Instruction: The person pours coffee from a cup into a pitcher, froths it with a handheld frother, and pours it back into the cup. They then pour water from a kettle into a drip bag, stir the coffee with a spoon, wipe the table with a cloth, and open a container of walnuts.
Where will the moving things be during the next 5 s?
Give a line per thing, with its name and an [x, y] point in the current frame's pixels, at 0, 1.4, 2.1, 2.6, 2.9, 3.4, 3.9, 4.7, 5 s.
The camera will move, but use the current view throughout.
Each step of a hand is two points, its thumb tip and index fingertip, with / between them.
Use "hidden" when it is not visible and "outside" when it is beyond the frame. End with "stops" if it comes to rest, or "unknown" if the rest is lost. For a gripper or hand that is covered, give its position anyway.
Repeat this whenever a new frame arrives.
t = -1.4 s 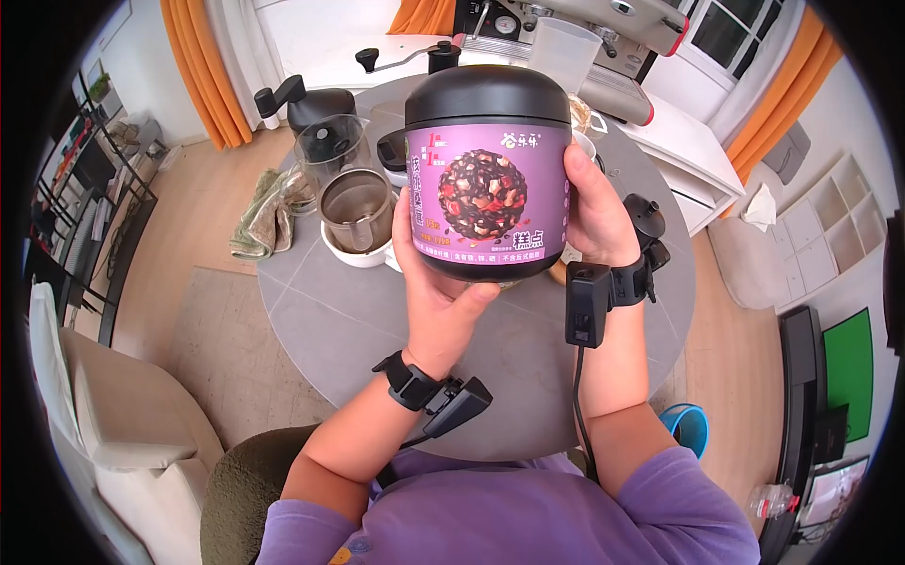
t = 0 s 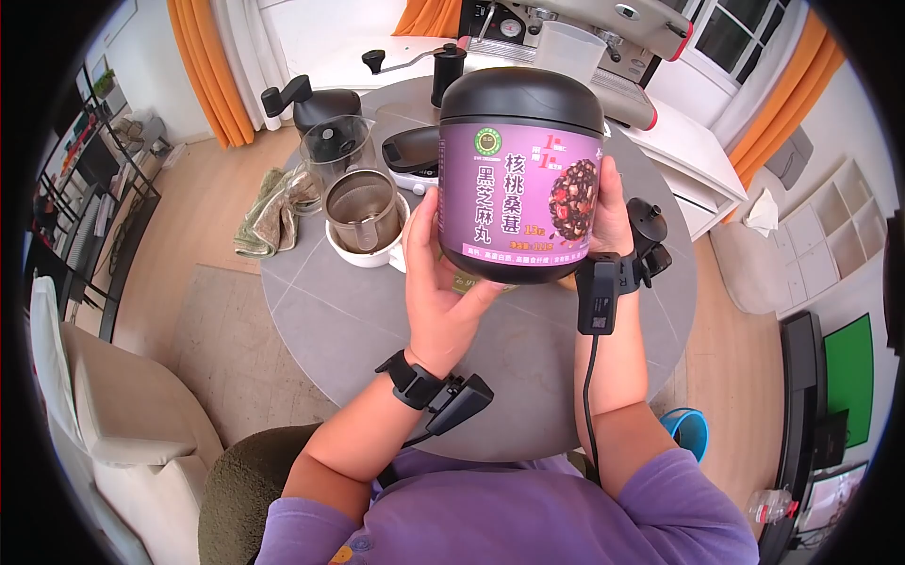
black jar with purple label: [518, 177] [520, 177] [499, 182] [475, 201] [478, 216] [482, 216] [481, 222] [486, 211] [484, 211]
left hand: [514, 277]/[427, 188] [508, 275]/[434, 193] [504, 294]/[410, 190] [397, 267]/[477, 204] [384, 230]/[485, 210] [437, 221]/[499, 215] [445, 232]/[493, 218] [414, 276]/[482, 202] [402, 264]/[478, 201]
right hand: [634, 158]/[557, 139] [626, 161]/[555, 138] [586, 166]/[539, 96] [515, 252]/[561, 80] [519, 275]/[547, 91] [486, 283]/[571, 91] [497, 306]/[561, 93] [497, 264]/[567, 96] [492, 275]/[562, 97]

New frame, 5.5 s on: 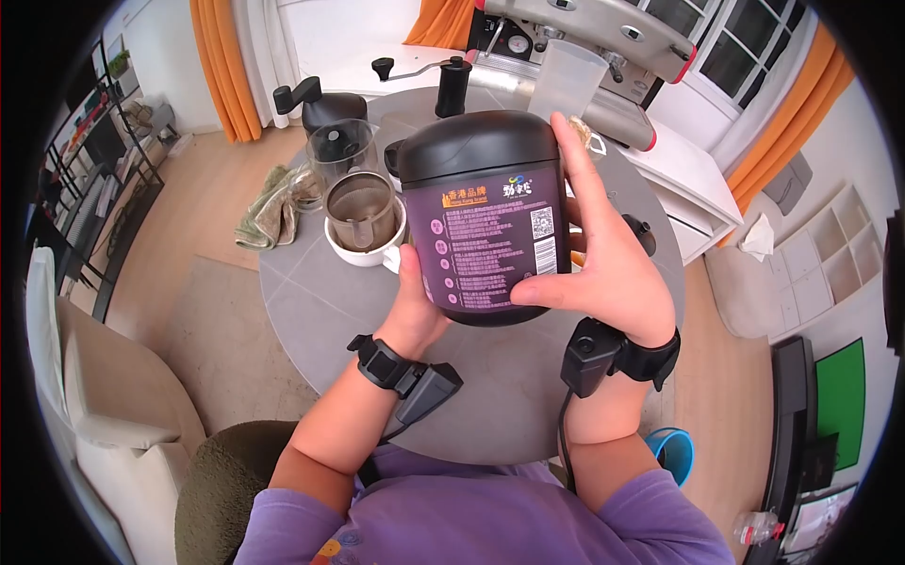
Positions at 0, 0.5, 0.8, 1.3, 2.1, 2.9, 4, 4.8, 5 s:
black jar with purple label: [484, 219] [491, 218] [490, 219] [492, 220] [494, 218] [534, 195] [504, 186] [515, 179] [518, 179]
left hand: [392, 241]/[473, 214] [395, 235]/[477, 224] [393, 234]/[481, 226] [398, 236]/[480, 225] [404, 234]/[485, 229] [445, 251]/[444, 183] [452, 244]/[425, 176] [434, 233]/[431, 182] [436, 237]/[433, 183]

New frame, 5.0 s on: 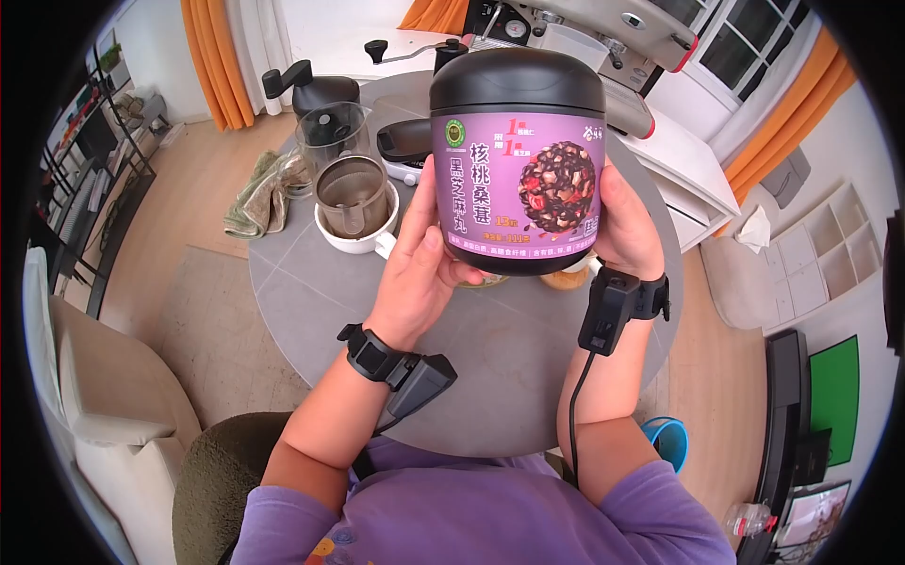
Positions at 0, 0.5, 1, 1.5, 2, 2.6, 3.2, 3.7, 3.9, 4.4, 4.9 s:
black jar with purple label: [518, 162] [505, 170] [491, 164] [504, 160] [512, 160] [497, 166] [520, 175] [508, 168] [510, 169] hidden hidden
left hand: [430, 223]/[427, 166] [434, 242]/[427, 165] [443, 232]/[417, 161] [439, 228]/[422, 163] [443, 245]/[425, 167] [460, 262]/[409, 158] [493, 289]/[419, 166] [485, 279]/[408, 162] [486, 278]/[408, 161] unknown
right hand: [612, 168]/[552, 120] [606, 154]/[539, 131] [521, 195]/[552, 105] [556, 192]/[558, 103] [609, 186]/[550, 116] [580, 167]/[537, 120] [615, 189]/[538, 150] unknown

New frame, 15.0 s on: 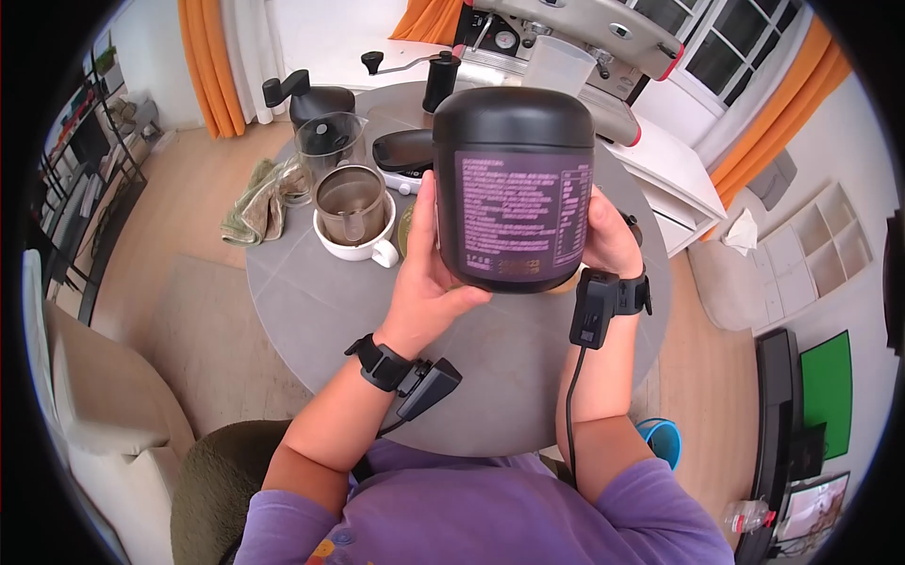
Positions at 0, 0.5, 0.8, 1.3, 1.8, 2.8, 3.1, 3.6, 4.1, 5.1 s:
black jar with purple label: [512, 191] [548, 228] [543, 293] [504, 346] [502, 340] [506, 340] [501, 338] [517, 327] [513, 337] [518, 330]
left hand: [497, 295]/[416, 171] [506, 330]/[454, 186] [499, 377]/[469, 236] [471, 412]/[469, 296] [477, 399]/[465, 269] [477, 406]/[475, 260] [475, 403]/[469, 261] [473, 383]/[463, 261] [472, 385]/[471, 259] [497, 393]/[488, 259]
right hand: [601, 202]/[535, 149] [624, 267]/[586, 173] [551, 377]/[614, 237] [503, 418]/[570, 293] [511, 404]/[569, 281] [527, 397]/[513, 269] [519, 394]/[517, 271] [543, 395]/[532, 269] [516, 392]/[544, 273] [521, 388]/[545, 266]

